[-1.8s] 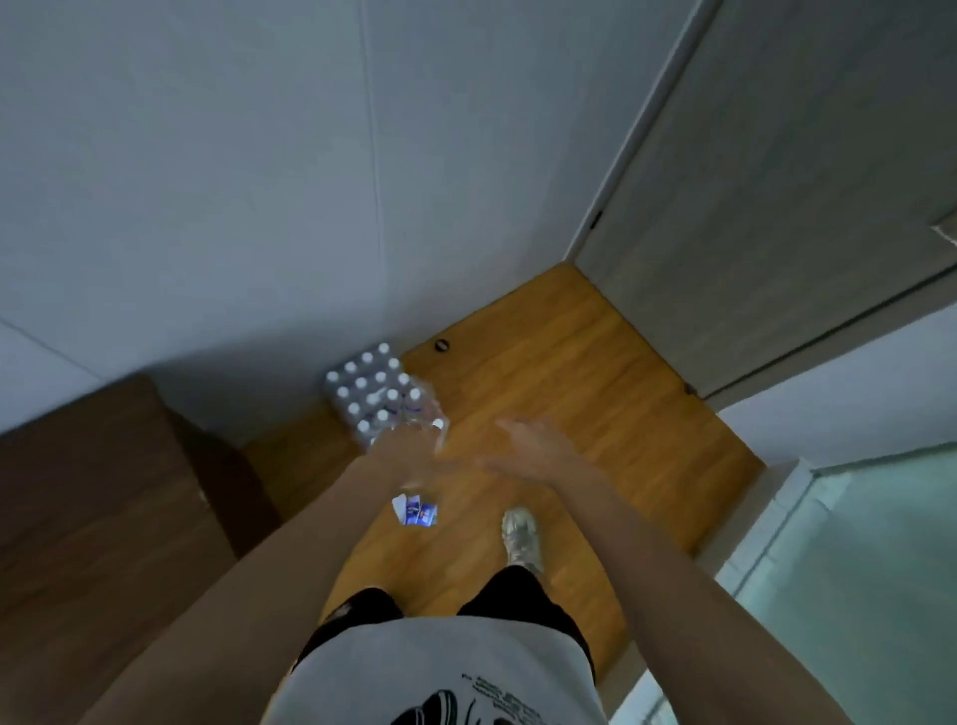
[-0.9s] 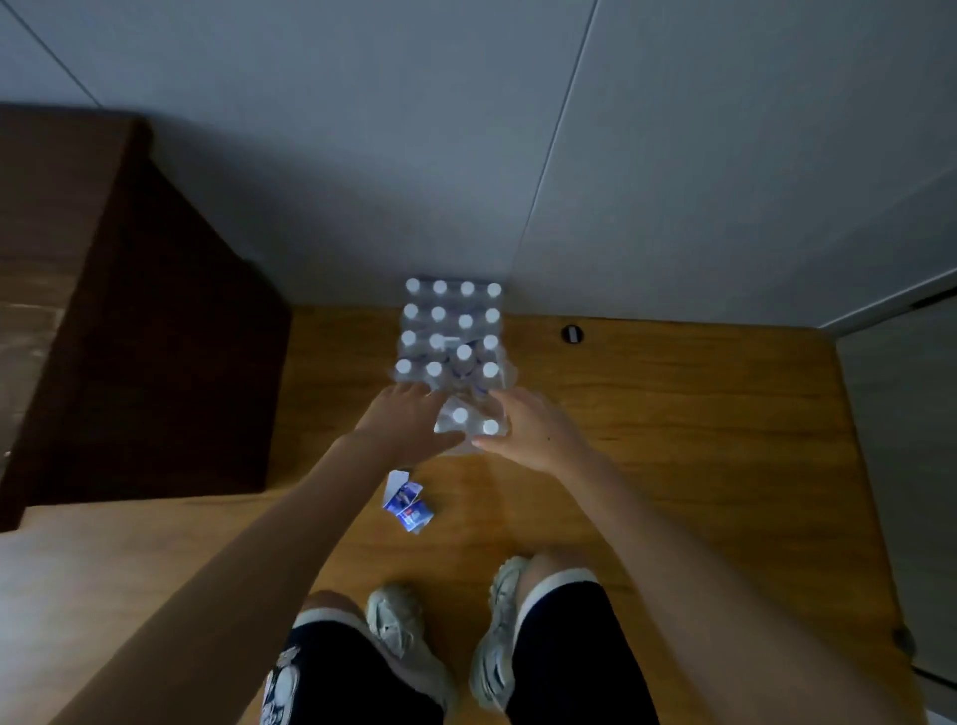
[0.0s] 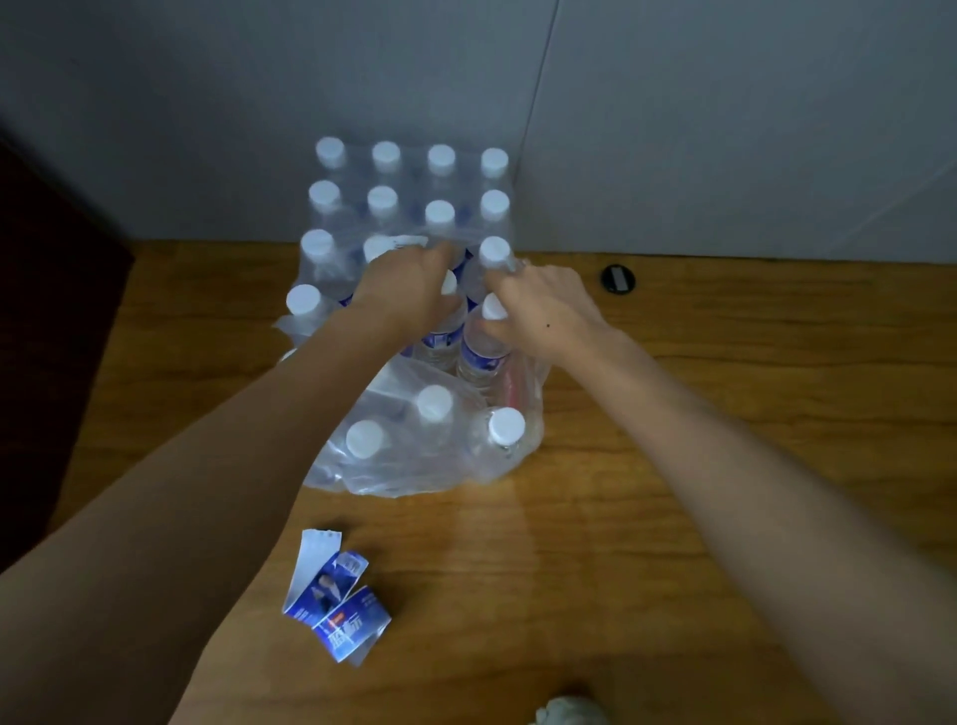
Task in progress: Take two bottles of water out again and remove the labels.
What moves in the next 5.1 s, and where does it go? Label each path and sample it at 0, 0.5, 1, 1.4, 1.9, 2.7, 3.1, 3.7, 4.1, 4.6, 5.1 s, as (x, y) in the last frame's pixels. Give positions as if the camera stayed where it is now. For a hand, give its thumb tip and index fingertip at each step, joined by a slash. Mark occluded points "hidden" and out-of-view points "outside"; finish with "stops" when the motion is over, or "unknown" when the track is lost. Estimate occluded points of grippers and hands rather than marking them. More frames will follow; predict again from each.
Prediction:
clear water bottle with white cap: (441, 326) (410, 298) (432, 450) (444, 539) (440, 562) (401, 535) (412, 493) (401, 492) (372, 499) (367, 498) (362, 498)
clear water bottle with white cap: (483, 350) (512, 349) (636, 661) (564, 701) (502, 616) outside stops
blue bottle label: (440, 338) (409, 342) (439, 580) (451, 636) (429, 627) (401, 615) (403, 540) (383, 517) (352, 530) stops
blue bottle label: (481, 357) (513, 403) outside outside (486, 638) outside stops
left hand: (451, 286)/(444, 264) (421, 222)/(385, 197) (470, 447)/(394, 408) (474, 562)/(430, 527) (461, 592)/(437, 563) (429, 597)/(391, 487) (432, 518)/(394, 422) (402, 564)/(396, 496) (388, 572)/(359, 487) (393, 592)/(342, 477) (399, 590)/(339, 501)
right hand: (485, 310)/(492, 289) (481, 238)/(533, 229) (558, 437)/(653, 387) (511, 566)/(568, 536) (488, 576)/(508, 549) (414, 655)/(450, 544) (382, 592)/(416, 475) (372, 591)/(392, 483) (406, 519)/(418, 469) (404, 492)/(403, 470) (423, 482)/(417, 484)

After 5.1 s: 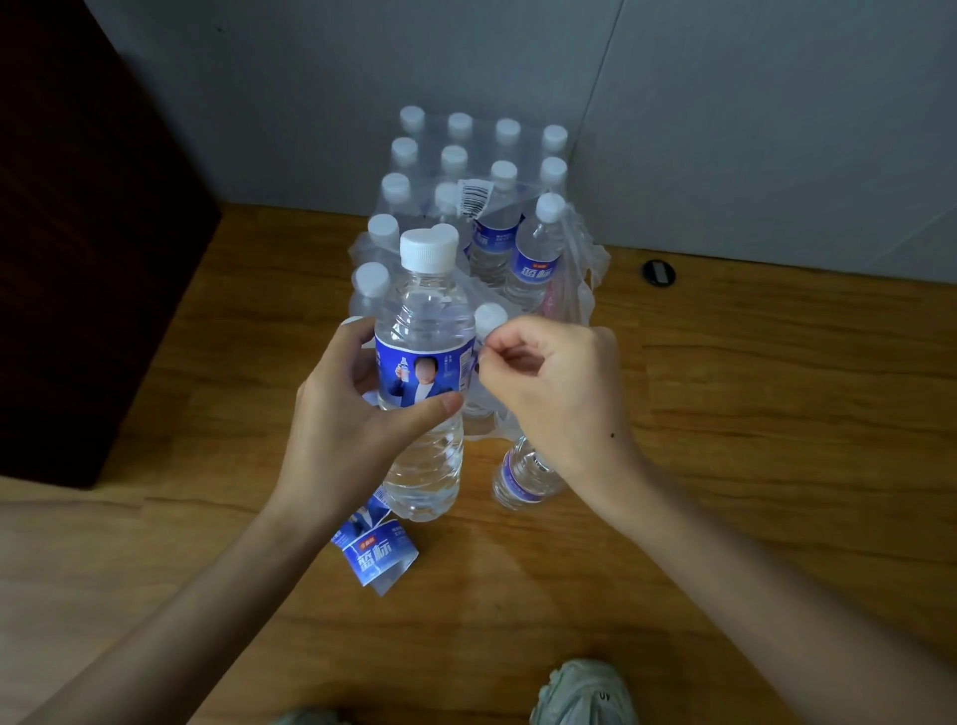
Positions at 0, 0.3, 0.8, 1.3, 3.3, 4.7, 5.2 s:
clear water bottle with white cap: (425, 374) (417, 378) (403, 373) (430, 371) (498, 407) hidden hidden
blue bottle label: (425, 372) (416, 364) (395, 350) (425, 358) (494, 401) (518, 415) (533, 427)
left hand: (466, 408)/(421, 328) (460, 401)/(418, 324) (430, 390)/(398, 320) (453, 393)/(414, 319) (458, 334)/(477, 335) (493, 347)/(499, 341) (460, 349)/(462, 339)
right hand: (487, 345)/(481, 348) (519, 337)/(511, 339) (540, 323)/(521, 314) (405, 428)/(436, 353) (515, 435)/(437, 360) unknown

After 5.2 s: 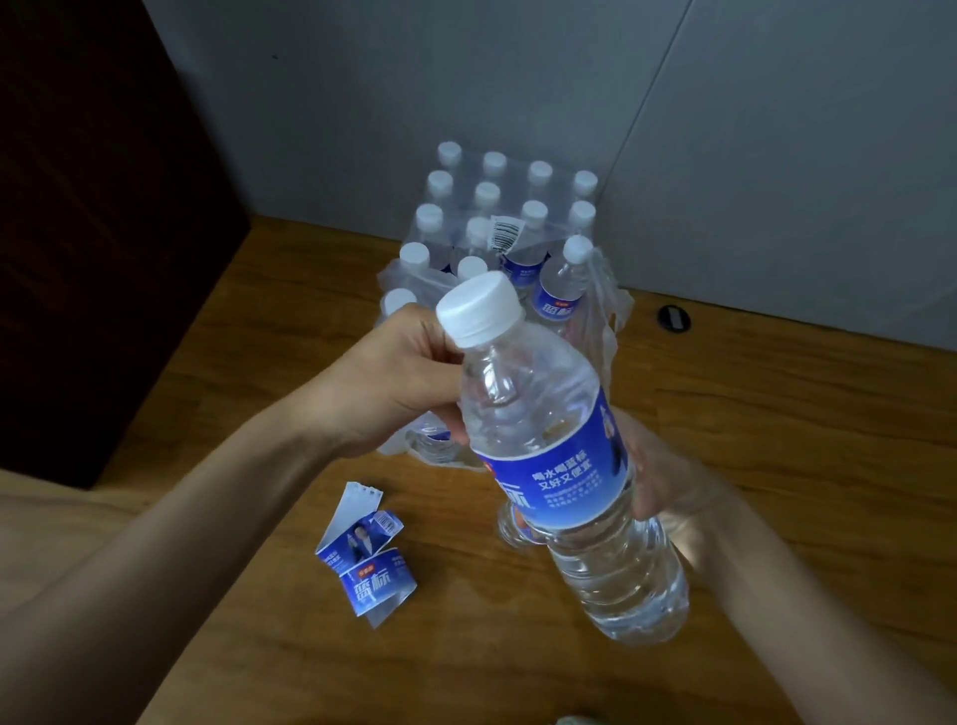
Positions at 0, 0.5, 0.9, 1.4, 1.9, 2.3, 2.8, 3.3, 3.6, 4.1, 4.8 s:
clear water bottle with white cap: hidden (571, 392) (566, 398) (554, 367) (549, 349) (537, 311) (635, 327) (538, 370) (502, 408) (479, 455) (463, 484)
clear water bottle with white cap: (519, 526) (519, 526) (519, 526) (519, 526) (519, 526) (519, 526) (519, 526) (519, 526) (519, 526) (519, 526) (583, 494)
blue bottle label: (558, 471) (551, 365) (552, 397) (548, 339) (525, 350) (532, 386) (453, 454) hidden hidden hidden (374, 504)
blue bottle label: hidden (530, 522) (530, 522) (530, 522) (530, 522) (530, 522) (530, 522) (530, 522) (530, 522) (530, 522) (563, 506)
left hand: (491, 386)/(491, 375) (452, 359)/(479, 314) (507, 369)/(502, 373) (539, 352)/(487, 315) (527, 355)/(487, 370) (534, 379)/(507, 408) (450, 449)/(443, 437) (441, 461)/(430, 430) (521, 477)/(495, 332) (508, 495)/(476, 405) (491, 517)/(457, 435)

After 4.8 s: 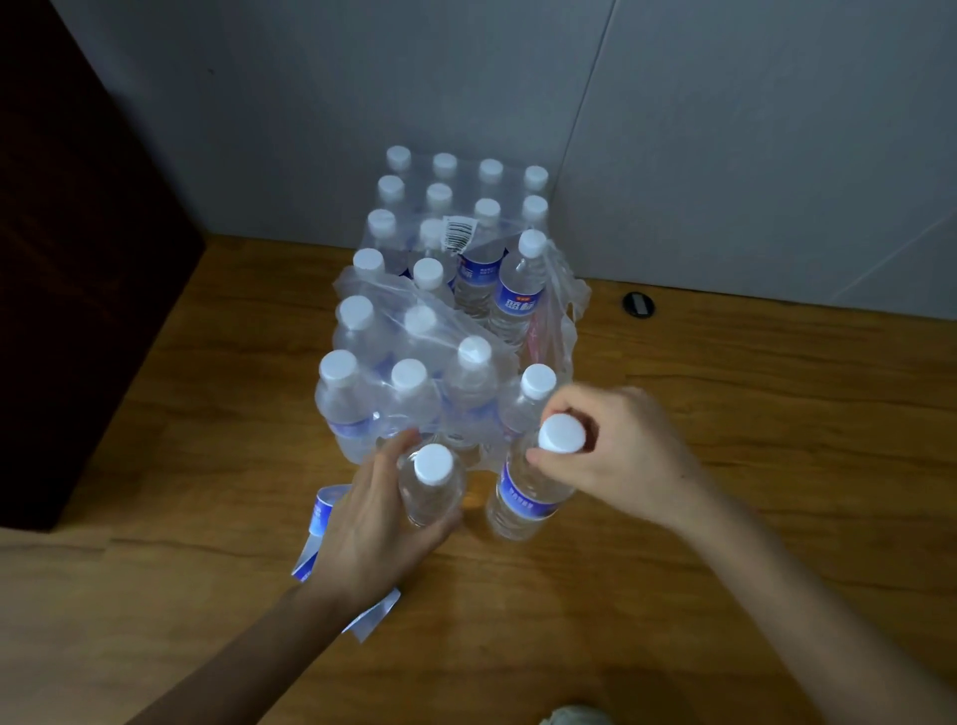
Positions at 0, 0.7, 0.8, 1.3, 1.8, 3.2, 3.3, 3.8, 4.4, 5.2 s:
clear water bottle with white cap: (431, 486) hidden hidden hidden (437, 519) stops
clear water bottle with white cap: (532, 481) (561, 428) (540, 427) (520, 409) (527, 385) (445, 378) (445, 378) (457, 390) (479, 384) (481, 385)
blue bottle label: (525, 496) (547, 412) (533, 409) (510, 390) (516, 363) (445, 362) (447, 365) (451, 384) (461, 383) (465, 374)
left hand: (463, 516)/(424, 437) (558, 472)/(535, 379) (549, 470)/(522, 388) (553, 442)/(484, 371) (512, 421)/(509, 348) (493, 407)/(449, 322) (505, 412)/(437, 320) (521, 414)/(428, 325) (530, 407)/(434, 328) (519, 414)/(444, 335)
right hand: (525, 456)/(547, 439) (581, 272)/(575, 266) (601, 298)/(572, 286) (493, 423)/(504, 363) (498, 452)/(483, 374) (507, 378)/(516, 320) (482, 374)/(507, 332) (487, 360)/(507, 349) (511, 354)/(514, 365) (536, 360)/(532, 363)

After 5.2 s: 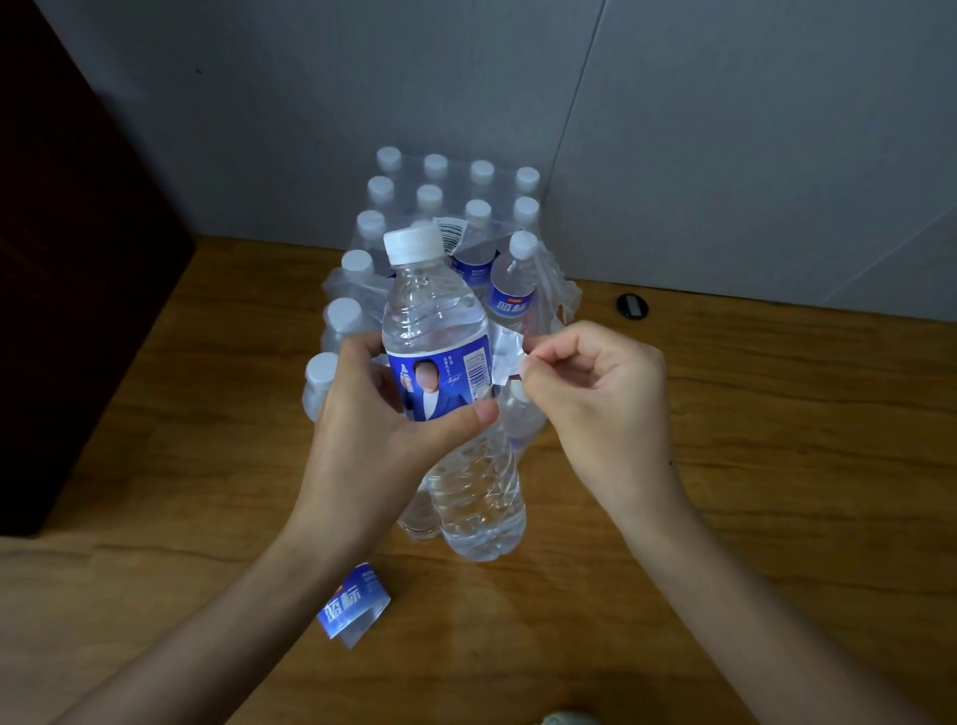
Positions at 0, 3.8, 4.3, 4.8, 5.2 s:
clear water bottle with white cap: (449, 392) hidden (568, 340) (554, 358) (567, 326)
blue bottle label: (446, 378) (542, 336) (521, 323) (529, 350) (543, 324)
left hand: (502, 418)/(427, 338) (452, 300)/(434, 311) (440, 355)/(465, 267) (488, 344)/(499, 344) (480, 374)/(471, 385)

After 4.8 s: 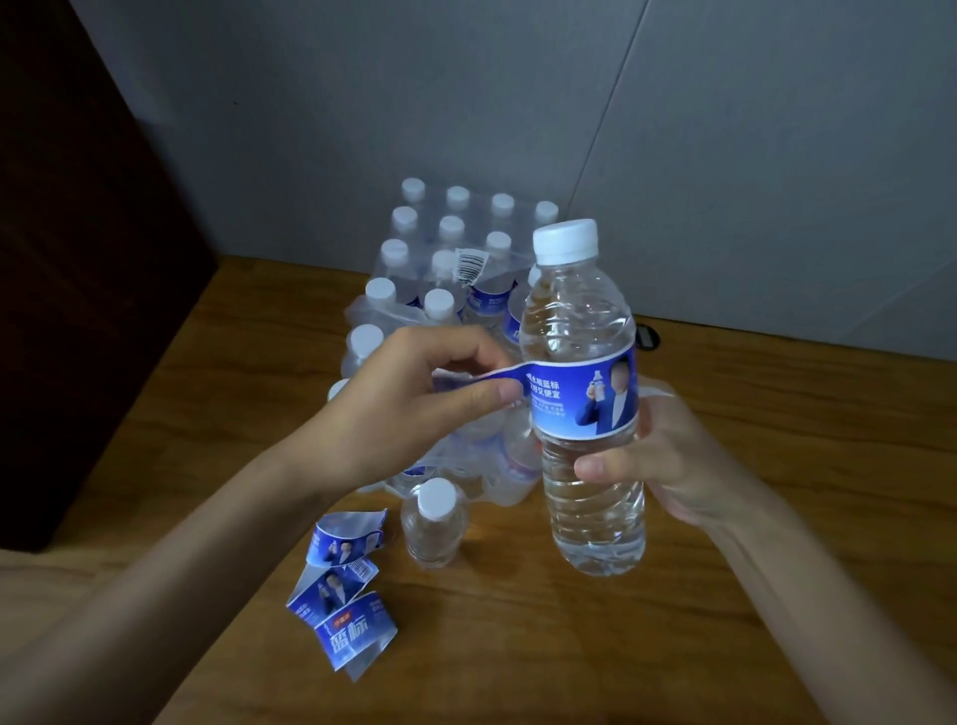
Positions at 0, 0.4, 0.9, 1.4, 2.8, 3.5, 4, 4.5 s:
clear water bottle with white cap: (434, 523) (434, 523) (434, 523) (434, 523) (434, 523) (445, 523) (446, 531) (552, 179)
clear water bottle with white cap: (583, 399) (594, 365) (561, 360) (533, 338) (542, 492) (504, 526) (509, 538) (608, 386)
blue bottle label: (568, 396) (579, 369) (563, 381) (552, 407) (378, 525) (341, 527) (341, 527) hidden
left hand: (521, 384)/(529, 383) (512, 413)/(501, 423) (541, 391)/(532, 401) (550, 423)/(509, 446) (372, 546)/(354, 496) (475, 545)/(457, 481) (481, 547)/(465, 481) (525, 452)/(506, 353)
right hand: (567, 468)/(536, 395) (538, 416)/(585, 356) (518, 403)/(590, 361) (533, 397)/(587, 366) (506, 538)/(540, 474) (466, 554)/(494, 494) (478, 562)/(502, 493) (570, 437)/(584, 335)

